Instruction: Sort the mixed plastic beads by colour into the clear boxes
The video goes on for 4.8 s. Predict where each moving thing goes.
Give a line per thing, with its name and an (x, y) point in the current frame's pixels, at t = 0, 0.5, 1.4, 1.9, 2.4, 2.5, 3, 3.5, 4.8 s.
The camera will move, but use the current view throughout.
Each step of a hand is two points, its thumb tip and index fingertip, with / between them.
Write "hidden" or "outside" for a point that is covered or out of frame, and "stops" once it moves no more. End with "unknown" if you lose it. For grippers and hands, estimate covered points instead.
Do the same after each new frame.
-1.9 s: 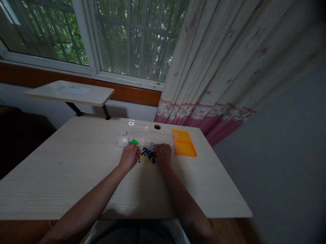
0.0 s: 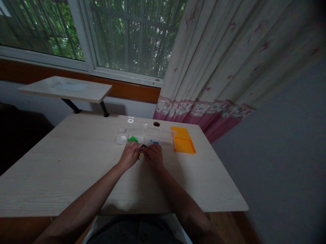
small blue plastic bead: (141, 149) (155, 141) hidden hidden hidden hidden hidden hidden hidden
left hand: (140, 146)/(141, 151) (138, 144)/(138, 150) (145, 154)/(147, 151) (145, 153)/(145, 151) (146, 155)/(148, 151) (146, 155)/(147, 152) (146, 155)/(145, 152) (146, 154)/(146, 151) (143, 147)/(142, 151)
right hand: (143, 151)/(141, 149) (157, 141)/(156, 141) (158, 142)/(157, 143) (157, 143)/(156, 143) (156, 143)/(155, 143) (156, 143)/(155, 143) (155, 143)/(154, 143) (155, 143)/(154, 143) (146, 151)/(144, 149)

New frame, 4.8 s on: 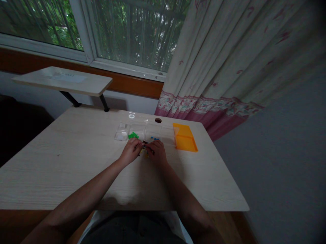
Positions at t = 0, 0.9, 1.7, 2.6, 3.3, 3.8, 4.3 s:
small blue plastic bead: (144, 146) (156, 140) hidden hidden hidden hidden hidden
left hand: (143, 144)/(142, 147) (133, 140)/(131, 142) (133, 147)/(136, 144) (145, 151)/(147, 148) (145, 149)/(145, 150) (144, 146)/(144, 147) (141, 141)/(141, 143)
right hand: (146, 147)/(144, 145) (159, 140)/(158, 139) (161, 138)/(159, 138) (155, 141)/(154, 141) (152, 141)/(150, 141) (151, 142)/(149, 142) (145, 146)/(143, 141)

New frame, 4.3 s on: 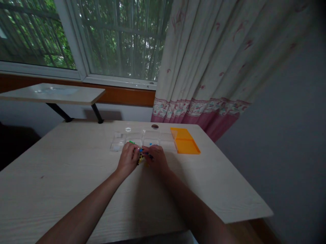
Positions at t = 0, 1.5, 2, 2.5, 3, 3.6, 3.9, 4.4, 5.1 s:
small blue plastic bead: (141, 150) (155, 145) hidden hidden hidden hidden hidden hidden hidden
small blue plastic bead: hidden hidden hidden hidden hidden hidden (142, 150) (142, 150) (156, 143)
left hand: (139, 148)/(139, 151) (143, 155)/(145, 152) (144, 158)/(144, 154) (145, 159)/(144, 157) (145, 158)/(144, 157) (144, 153)/(143, 154) (140, 149)/(141, 150) (142, 149)/(142, 149) (140, 149)/(143, 147)
right hand: (143, 154)/(141, 148) (157, 144)/(157, 145) (157, 143)/(156, 144) (157, 143)/(156, 144) (156, 143)/(155, 144) (150, 147)/(149, 147) (144, 152)/(142, 148) (143, 151)/(142, 151) (158, 143)/(156, 143)

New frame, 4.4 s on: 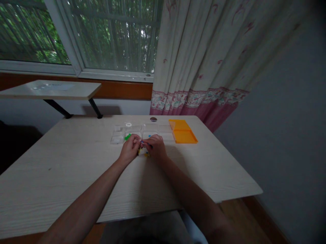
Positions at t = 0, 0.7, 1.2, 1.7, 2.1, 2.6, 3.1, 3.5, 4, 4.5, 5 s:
small blue plastic bead: (142, 142) (155, 134) hidden hidden hidden hidden hidden hidden hidden hidden hidden
left hand: (141, 140)/(141, 140) (140, 141)/(142, 138) (145, 147)/(146, 143) (144, 148)/(145, 146) (145, 147)/(145, 147) (146, 148)/(146, 147) (147, 150)/(147, 147) (147, 149)/(145, 147) (144, 143)/(142, 145) (142, 141)/(141, 145) (142, 141)/(141, 145)
right hand: (143, 142)/(141, 142) (157, 134)/(155, 134) (157, 134)/(156, 134) (157, 134)/(155, 134) (156, 134)/(155, 134) (154, 136)/(153, 137) (152, 138)/(151, 139) (155, 137)/(153, 138) (152, 139)/(151, 139) (144, 145)/(142, 142) (146, 141)/(145, 141)

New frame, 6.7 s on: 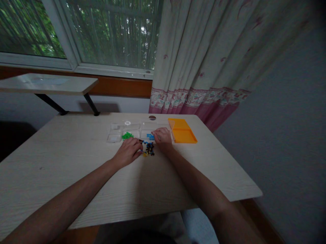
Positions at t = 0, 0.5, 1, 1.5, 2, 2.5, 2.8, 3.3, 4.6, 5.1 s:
small blue plastic bead: hidden hidden (140, 142) (145, 138) (151, 134) hidden hidden hidden hidden hidden
left hand: (143, 152)/(142, 151) (140, 143)/(138, 145) (139, 141)/(137, 144) (135, 139)/(138, 138) (140, 144)/(143, 142) (144, 149)/(147, 143) (144, 149)/(147, 143) (143, 149)/(143, 146) (143, 146)/(142, 146) (139, 141)/(139, 143)
right hand: (153, 133)/(152, 134) (146, 142)/(144, 140) (141, 144)/(140, 144) (147, 138)/(146, 139) (152, 134)/(151, 134) (152, 134)/(150, 134) (152, 134)/(151, 135) (152, 134)/(150, 135) (150, 136)/(148, 136) (142, 145)/(140, 141)

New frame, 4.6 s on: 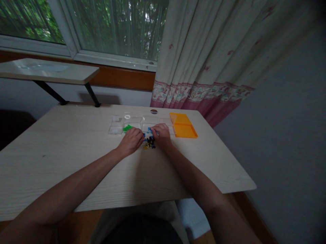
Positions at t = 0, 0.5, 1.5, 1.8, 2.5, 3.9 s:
small blue plastic bead: (144, 135) (142, 135) (151, 129) hidden hidden hidden
small blue plastic bead: hidden hidden hidden hidden (144, 135) (150, 129)
left hand: (144, 139)/(143, 139) (140, 134)/(140, 135) (142, 140)/(145, 135) (142, 140)/(143, 137) (144, 141)/(143, 140) (140, 133)/(141, 134)
right hand: (151, 129)/(150, 129) (143, 137)/(142, 134) (152, 128)/(152, 129) stops

